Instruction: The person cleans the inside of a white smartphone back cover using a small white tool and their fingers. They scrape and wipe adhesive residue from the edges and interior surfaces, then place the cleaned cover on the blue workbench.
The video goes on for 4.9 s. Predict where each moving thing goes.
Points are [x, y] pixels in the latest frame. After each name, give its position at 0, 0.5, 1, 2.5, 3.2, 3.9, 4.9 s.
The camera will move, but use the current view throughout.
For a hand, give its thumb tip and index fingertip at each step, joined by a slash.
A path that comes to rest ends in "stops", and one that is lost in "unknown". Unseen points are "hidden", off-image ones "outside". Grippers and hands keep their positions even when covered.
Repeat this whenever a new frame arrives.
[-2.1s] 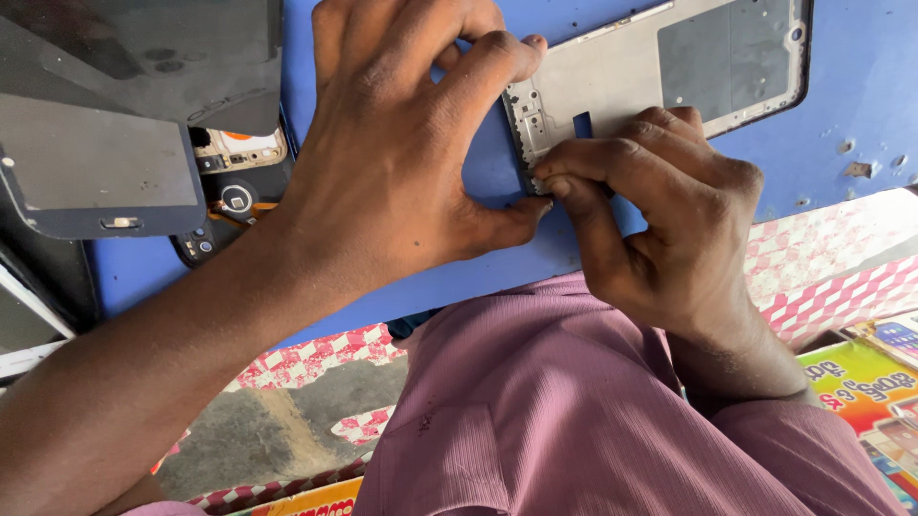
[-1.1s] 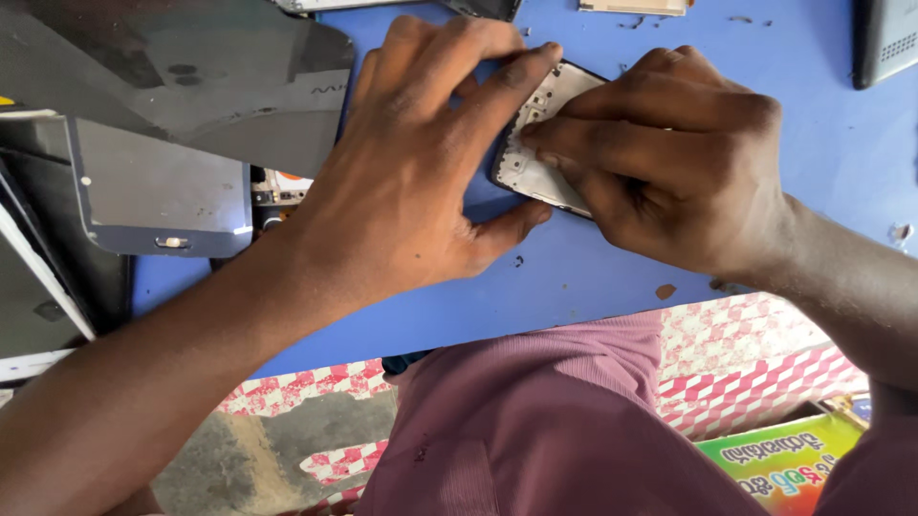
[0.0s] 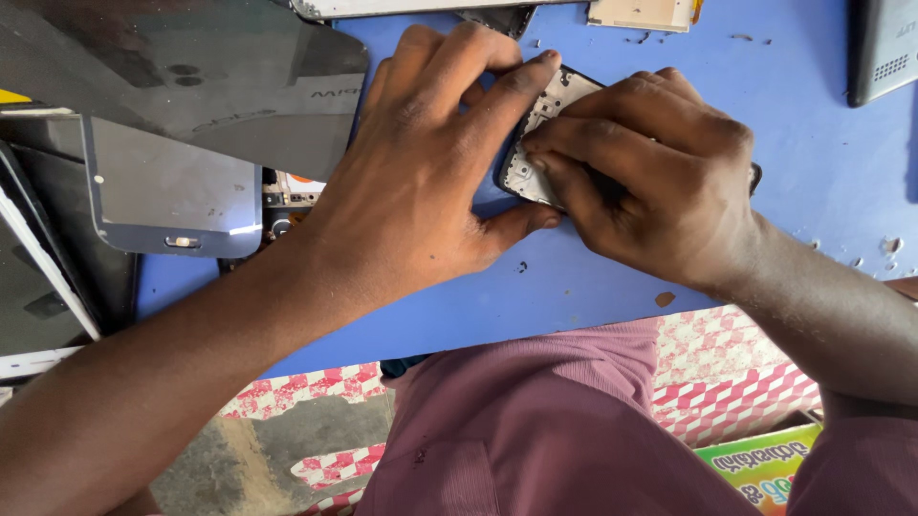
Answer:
left hand: [543, 219]/[549, 59] [543, 219]/[550, 59] [544, 216]/[552, 59] [540, 222]/[554, 68] [539, 221]/[554, 70] stops
right hand: [550, 155]/[549, 141] [545, 157]/[540, 140] [547, 158]/[543, 138] [543, 176]/[536, 166] [551, 188]/[526, 180] [544, 197]/[526, 187] [553, 175]/[536, 165]

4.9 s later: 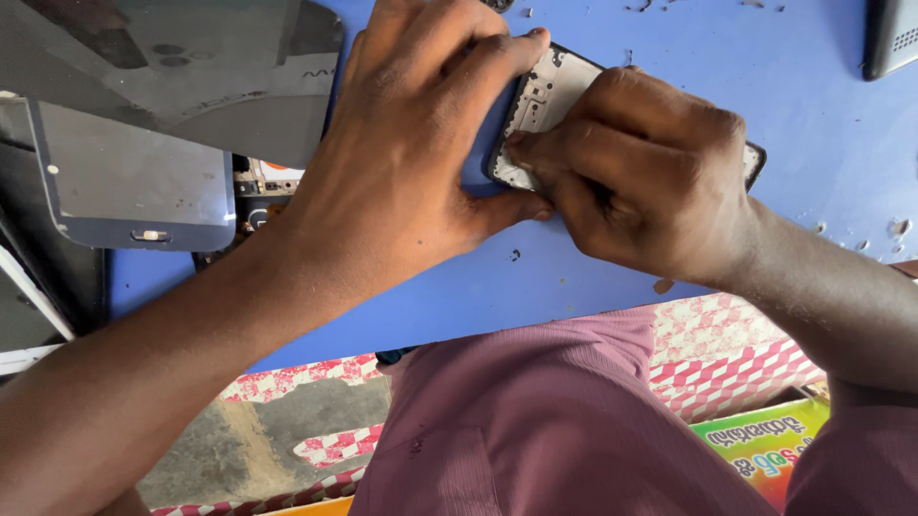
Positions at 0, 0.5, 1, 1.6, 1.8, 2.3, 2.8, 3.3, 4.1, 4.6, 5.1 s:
white-silver smartphone cover with black rim: [627, 149] [625, 148] [623, 149] [636, 165] [640, 159] [644, 156] [646, 159] [644, 159] stops
small white scraping tool: hidden hidden hidden [544, 212] [544, 206] [535, 208] [526, 211] [525, 208] [522, 202] [520, 202] [518, 208]
left hand: [534, 210]/[537, 47] [535, 211]/[537, 47] [534, 213]/[531, 50] [557, 233]/[518, 80] [543, 263]/[534, 81] [534, 265]/[538, 103] [541, 262]/[534, 105] [536, 262]/[535, 107] [534, 257]/[529, 109] [523, 251]/[517, 113] [520, 248]/[517, 114]
right hand: [543, 156]/[521, 146] [547, 155]/[519, 147] [536, 152]/[517, 135] [555, 201]/[570, 189] [553, 212]/[567, 199] [541, 223]/[551, 202] [535, 232]/[543, 217] [545, 215]/[546, 217] [564, 200]/[532, 193] [546, 219]/[530, 200] [536, 227]/[531, 211]

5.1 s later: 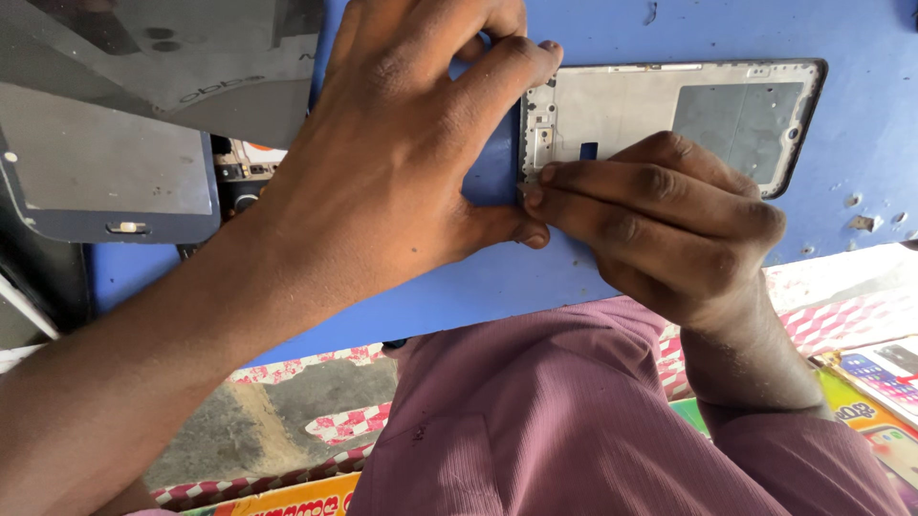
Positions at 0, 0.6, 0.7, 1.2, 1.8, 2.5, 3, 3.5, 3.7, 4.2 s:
white-silver smartphone cover with black rim: [667, 136] [663, 138] [666, 137] [641, 125] stops
small white scraping tool: [526, 188] [528, 180] [548, 167] hidden hidden hidden hidden hidden hidden hidden
left hand: [527, 232]/[532, 77] [527, 238]/[527, 79] [530, 241]/[525, 74] [585, 330]/[618, 155] [614, 375]/[634, 324] [581, 469]/[579, 370] outside/[525, 384] [516, 384]/[547, 366] [519, 364]/[539, 350] [494, 384]/[474, 385]
right hand: [546, 209]/[542, 192] [578, 179]/[553, 174] [586, 162]/[575, 160] [652, 354]/[638, 352] [533, 471]/[500, 481] [507, 437]/[477, 438] outside outside [522, 515]/outside [519, 469]/[460, 474]

